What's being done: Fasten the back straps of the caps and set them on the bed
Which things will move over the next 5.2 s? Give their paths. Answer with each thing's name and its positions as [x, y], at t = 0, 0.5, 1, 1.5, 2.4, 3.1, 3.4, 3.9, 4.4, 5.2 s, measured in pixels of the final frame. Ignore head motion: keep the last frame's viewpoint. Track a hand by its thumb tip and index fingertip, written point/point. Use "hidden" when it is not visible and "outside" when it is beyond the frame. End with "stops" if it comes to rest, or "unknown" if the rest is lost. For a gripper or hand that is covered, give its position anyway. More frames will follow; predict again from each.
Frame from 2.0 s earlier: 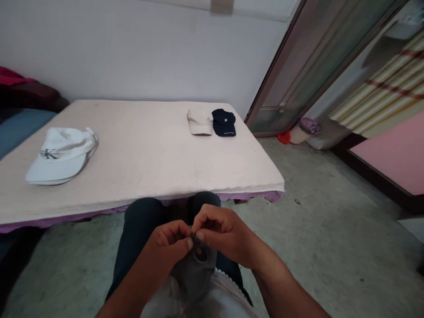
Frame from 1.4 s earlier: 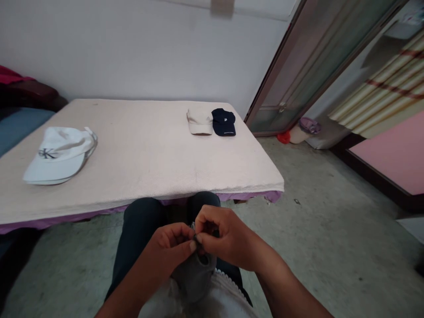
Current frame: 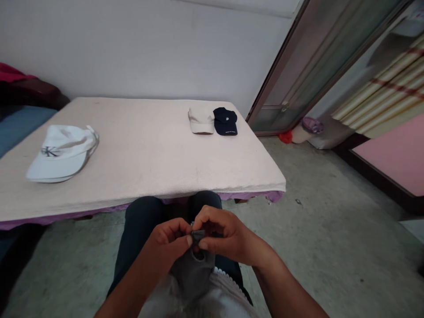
gray "Always" baseball cap: [193, 271] [193, 269] [193, 270] [195, 273] [194, 281] [194, 284] [196, 286] [195, 284] [195, 281] [193, 278]
left hand: [196, 235]/[194, 242] [193, 233]/[185, 239] [189, 232]/[184, 238] [190, 238]/[184, 242] [187, 255]/[183, 254] [185, 261]/[181, 260] [188, 263]/[185, 262] [183, 260]/[176, 262] [189, 245]/[183, 257] [178, 245]/[171, 259]
right hand: [200, 245]/[196, 233] [196, 239]/[193, 234] [195, 238]/[190, 236] [196, 246]/[189, 233] [191, 267]/[195, 244] [191, 269]/[193, 249] [194, 272]/[195, 250] [193, 269]/[199, 244] [193, 266]/[195, 245] [193, 260]/[194, 243]

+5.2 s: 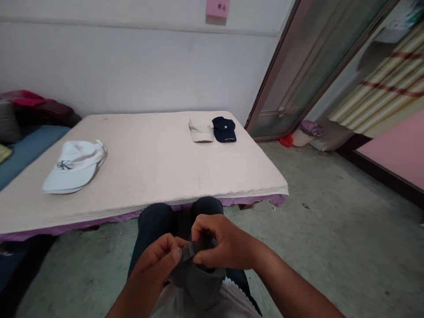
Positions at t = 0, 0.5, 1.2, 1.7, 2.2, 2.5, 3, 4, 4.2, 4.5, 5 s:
gray "Always" baseball cap: [198, 279] [200, 283] [198, 260] [175, 240] [193, 236] [190, 241] [187, 239] [167, 222] [169, 220] [176, 219] [164, 209]
left hand: [183, 247]/[177, 262] [184, 244]/[172, 251] [177, 227]/[176, 240] [154, 188]/[153, 198] [164, 202]/[172, 200] [159, 204]/[171, 211] [160, 203]/[167, 204] [144, 188]/[135, 184] unknown
right hand: [197, 262]/[198, 246] [206, 230]/[205, 220] [203, 214]/[206, 207] [205, 204]/[194, 209] [218, 186]/[213, 190] [220, 189]/[212, 193] [211, 185]/[209, 187] [209, 235]/[192, 219] [204, 237]/[195, 220] [210, 216]/[203, 202] [202, 222]/[185, 209]

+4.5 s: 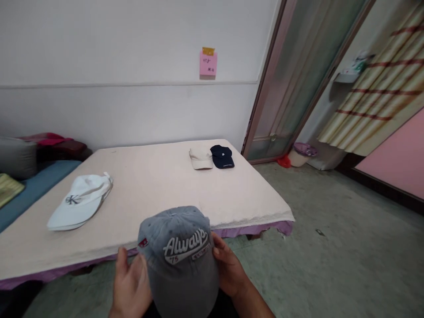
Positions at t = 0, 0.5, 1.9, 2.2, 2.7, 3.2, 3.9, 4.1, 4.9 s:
gray "Always" baseball cap: [179, 258] [169, 249] [175, 140] [182, 160] stops
left hand: [131, 244]/[152, 235] [146, 244]/[147, 230] unknown
right hand: [214, 252]/[206, 236] [206, 260]/[188, 244] [186, 148]/[187, 149] [190, 164]/[189, 164] [186, 168]/[187, 169] [186, 193]/[186, 192] [186, 196]/[184, 197] stops

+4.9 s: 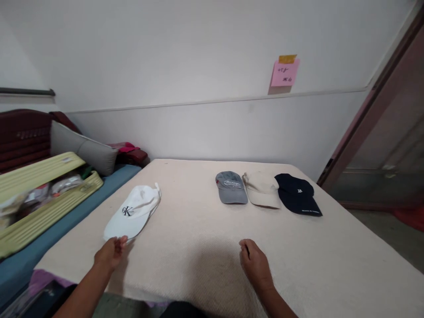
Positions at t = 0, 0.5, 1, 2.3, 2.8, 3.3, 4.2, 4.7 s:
white CK baseball cap: [133, 211] [136, 209] [139, 202] [263, 304] [252, 295] [256, 311] outside outside
left hand: [119, 232]/[122, 232] [122, 234]/[124, 233] [139, 218]/[137, 220] unknown
right hand: [244, 247]/[241, 247] [244, 247]/[241, 247] [244, 247]/[240, 247] [309, 293]/[276, 256] [302, 287]/[279, 253] [326, 292]/[294, 276] [291, 292]/[279, 293] [279, 278]/[269, 269]

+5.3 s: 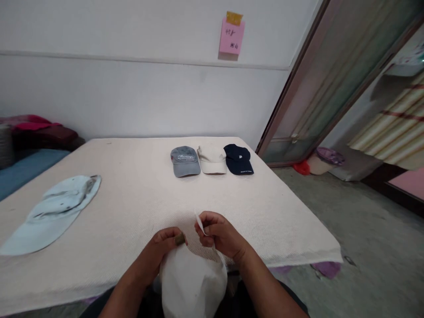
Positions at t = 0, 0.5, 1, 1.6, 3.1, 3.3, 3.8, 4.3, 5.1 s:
white CK baseball cap: [193, 279] [190, 283] [188, 287] [191, 280] stops
left hand: [184, 237]/[184, 241] [179, 241]/[177, 249] [171, 243]/[169, 253] [179, 238]/[179, 242] [170, 236]/[174, 243] [176, 234]/[178, 239] [180, 232]/[180, 234] [180, 231]/[179, 235] [179, 235]/[177, 236]
right hand: [207, 235]/[201, 227] [202, 225]/[205, 223] [202, 224]/[205, 223] [202, 222]/[206, 227] [199, 219]/[203, 226] [197, 220]/[201, 227] [195, 223]/[200, 229] [194, 225]/[200, 231] [195, 227]/[200, 231]

